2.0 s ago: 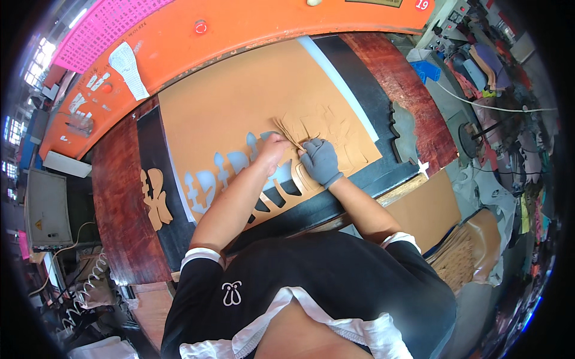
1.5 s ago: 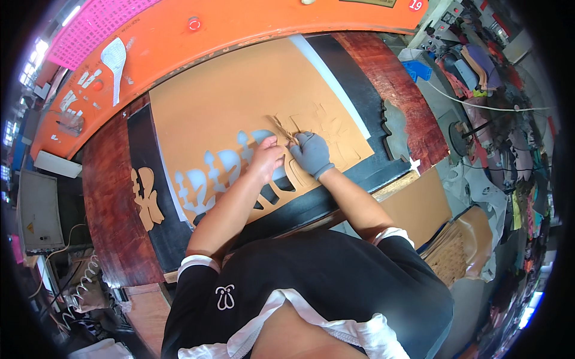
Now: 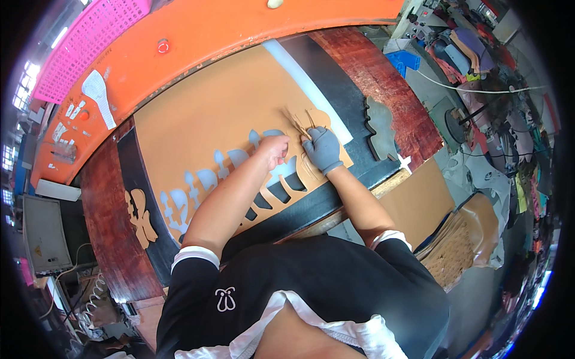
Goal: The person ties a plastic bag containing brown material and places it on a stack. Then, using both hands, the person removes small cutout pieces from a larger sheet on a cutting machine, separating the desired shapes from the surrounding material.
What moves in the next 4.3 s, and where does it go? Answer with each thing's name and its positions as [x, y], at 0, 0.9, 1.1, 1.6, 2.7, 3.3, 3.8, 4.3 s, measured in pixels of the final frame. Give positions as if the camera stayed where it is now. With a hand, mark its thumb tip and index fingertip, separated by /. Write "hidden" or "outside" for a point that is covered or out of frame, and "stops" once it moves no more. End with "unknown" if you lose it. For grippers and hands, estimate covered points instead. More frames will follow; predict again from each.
bunch of tan cutout pieces: [297, 125] [292, 124] [294, 121] [413, 109] [238, 201] [135, 210] [150, 206] [147, 212]
large tan sheet with cutouts: [235, 133] [235, 133] [235, 133] [241, 127] [220, 140] stops
left hand: [289, 139]/[288, 143] [291, 143]/[287, 133] [279, 140]/[269, 120] [273, 146]/[264, 128] [235, 201]/[242, 186] [130, 209]/[131, 203] [151, 206]/[151, 207] [144, 212]/[142, 211]
right hand: [303, 140]/[307, 135] [295, 142]/[302, 138] [300, 139]/[304, 135] [415, 120]/[406, 114] [243, 181]/[238, 183] [133, 195]/[137, 196] [151, 205]/[156, 205] [149, 208]/[153, 203]

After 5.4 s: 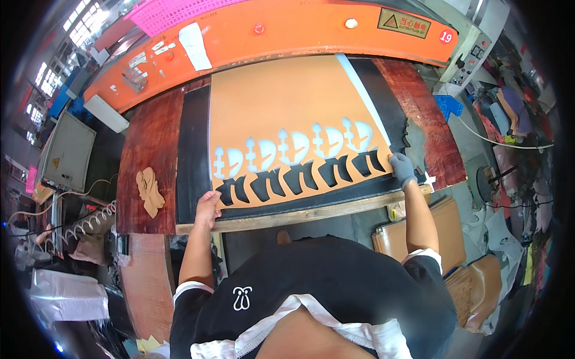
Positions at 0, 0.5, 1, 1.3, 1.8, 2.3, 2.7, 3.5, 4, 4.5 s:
gray metal cutting die: [414, 144] [414, 144] [411, 144] [414, 140] [260, 127] [231, 130] [230, 132] stops
left hand: [219, 192]/[219, 196] [261, 168]/[255, 151] [278, 154]/[268, 139] [274, 153]/[265, 140] [234, 177]/[228, 167] [236, 180]/[230, 165] [218, 128]/[215, 121] [223, 213]/[220, 202] [222, 213]/[217, 221] [218, 203]/[216, 212]
right hand: [389, 156]/[387, 160] [400, 161]/[406, 157] [401, 146]/[418, 140] [404, 141]/[420, 134] [258, 137]/[274, 110] [242, 132]/[254, 122] [255, 156]/[257, 141] [288, 181]/[291, 177] [295, 201]/[299, 201] [402, 104]/[396, 108]

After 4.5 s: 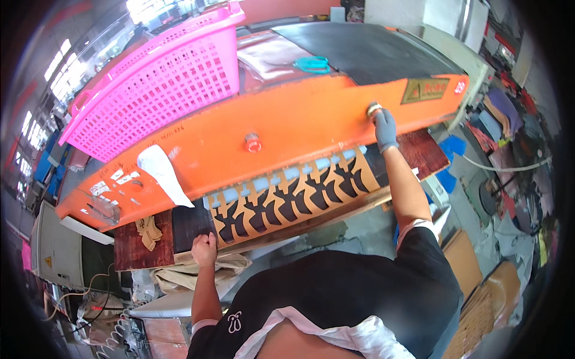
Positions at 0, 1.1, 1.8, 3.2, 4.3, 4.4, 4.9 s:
gray metal cutting die: [220, 159] [220, 159] [220, 159] [283, 259] [281, 272] [281, 272] hidden
red wooden sliding table with black mat: [279, 190] [271, 193] [280, 259] [282, 285] [305, 305] [309, 306] [325, 300]
left hand: [212, 234]/[209, 245] [217, 241]/[213, 250] [246, 333]/[243, 337] [249, 305]/[240, 292] [261, 354]/outside [258, 352]/[255, 358] [249, 343]/[248, 348]
right hand: [380, 115]/[376, 121] [352, 201]/[357, 204] [287, 284]/[295, 263] [292, 295]/[299, 268] [334, 341]/[339, 339] [333, 341]/[337, 339] [439, 245]/[430, 248]

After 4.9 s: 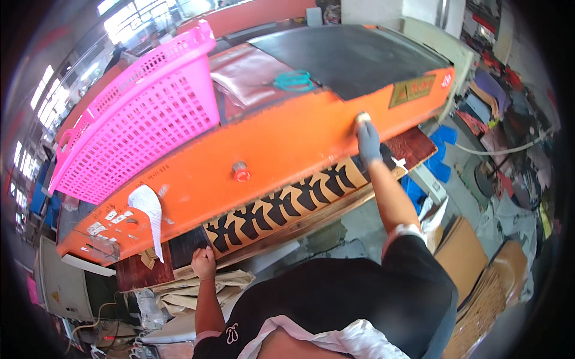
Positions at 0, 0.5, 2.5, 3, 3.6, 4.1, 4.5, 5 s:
red wooden sliding table with black mat: [279, 206] [277, 216] [305, 301] [305, 301] [302, 273] [276, 216] [280, 216] [278, 208]
left hand: [208, 247]/[208, 256] [205, 245]/[205, 256] [285, 315]/[277, 304] [286, 324]/[281, 315] [273, 344]/[269, 348] [235, 271]/[232, 277] [220, 245]/[217, 250] [218, 243]/[214, 249]
right hand: [356, 126]/[352, 132] [320, 204]/[326, 203] [329, 290]/[337, 265] [365, 276]/[363, 268] [346, 320]/[350, 317] [359, 146]/[356, 151] [315, 211]/[319, 207] [312, 208]/[316, 208]

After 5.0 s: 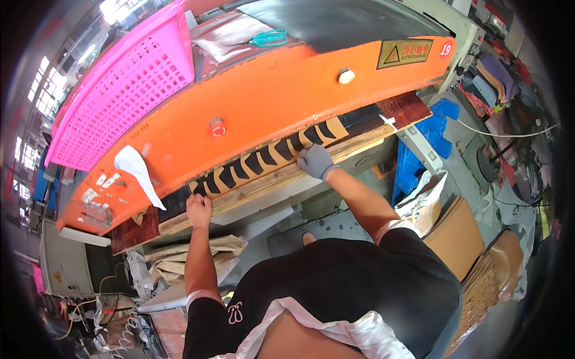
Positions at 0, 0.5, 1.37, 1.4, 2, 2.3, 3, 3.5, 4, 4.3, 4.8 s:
gray metal cutting die: [305, 220] [305, 220] [294, 209] [294, 208] [326, 183] [322, 190] stops
red wooden sliding table with black mat: [268, 162] [270, 186] [293, 218] [293, 218] [293, 218] [293, 218] [293, 218] [293, 218] [293, 218] [293, 218] [295, 225]
left hand: [205, 198]/[202, 204] [234, 256]/[230, 261] [299, 260]/[291, 243] [300, 260]/[293, 243] [298, 258]/[290, 244] [297, 258]/[289, 245] [321, 239]/[316, 222] [308, 184]/[296, 166] [306, 198]/[299, 178] [302, 292]/[303, 280] [285, 325]/[282, 320]
right hand: [299, 161]/[303, 161] [335, 215]/[341, 215] [304, 244]/[314, 216] [305, 244]/[315, 215] [340, 219]/[340, 201] [332, 230]/[339, 202] [336, 230]/[347, 202] [341, 235]/[350, 211] [340, 233]/[349, 209] [343, 227]/[352, 204] [370, 291]/[374, 291]

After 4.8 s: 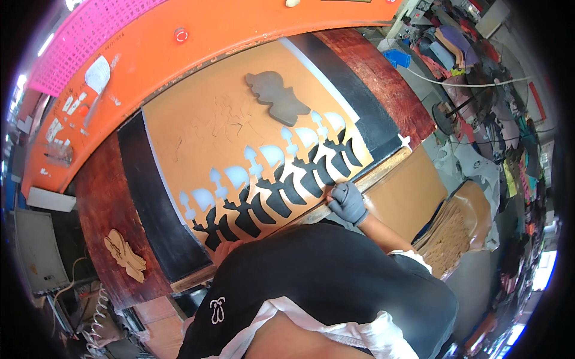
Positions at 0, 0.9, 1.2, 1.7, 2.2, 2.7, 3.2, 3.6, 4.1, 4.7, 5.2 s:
gray metal cutting die: [277, 97] [277, 97] [277, 97] [277, 97] [277, 97] [292, 136] [285, 160] [292, 145] [310, 139] [296, 148] [298, 156]
red wooden sliding table with black mat: [247, 151] [244, 162] [250, 167] [237, 153] [259, 153] [268, 185] [268, 194] stops
left hand: [244, 250]/[241, 244] [220, 232]/[217, 237] [210, 230]/[209, 235] [203, 224]/[201, 230] [249, 268]/[246, 271] [283, 296]/[281, 301] [297, 247]/[286, 233] [310, 229]/[301, 214] [306, 229]/[300, 215] [302, 159]/[291, 146] [305, 138]/[294, 128]
right hand: [328, 194]/[333, 195] [361, 83]/[356, 87] [316, 176]/[318, 171] [310, 170]/[312, 165] [347, 214]/[349, 209] [338, 191]/[344, 165] [315, 218]/[319, 191] [332, 196]/[329, 176] [335, 190]/[344, 163] [357, 192]/[360, 173] [348, 200]/[359, 178]

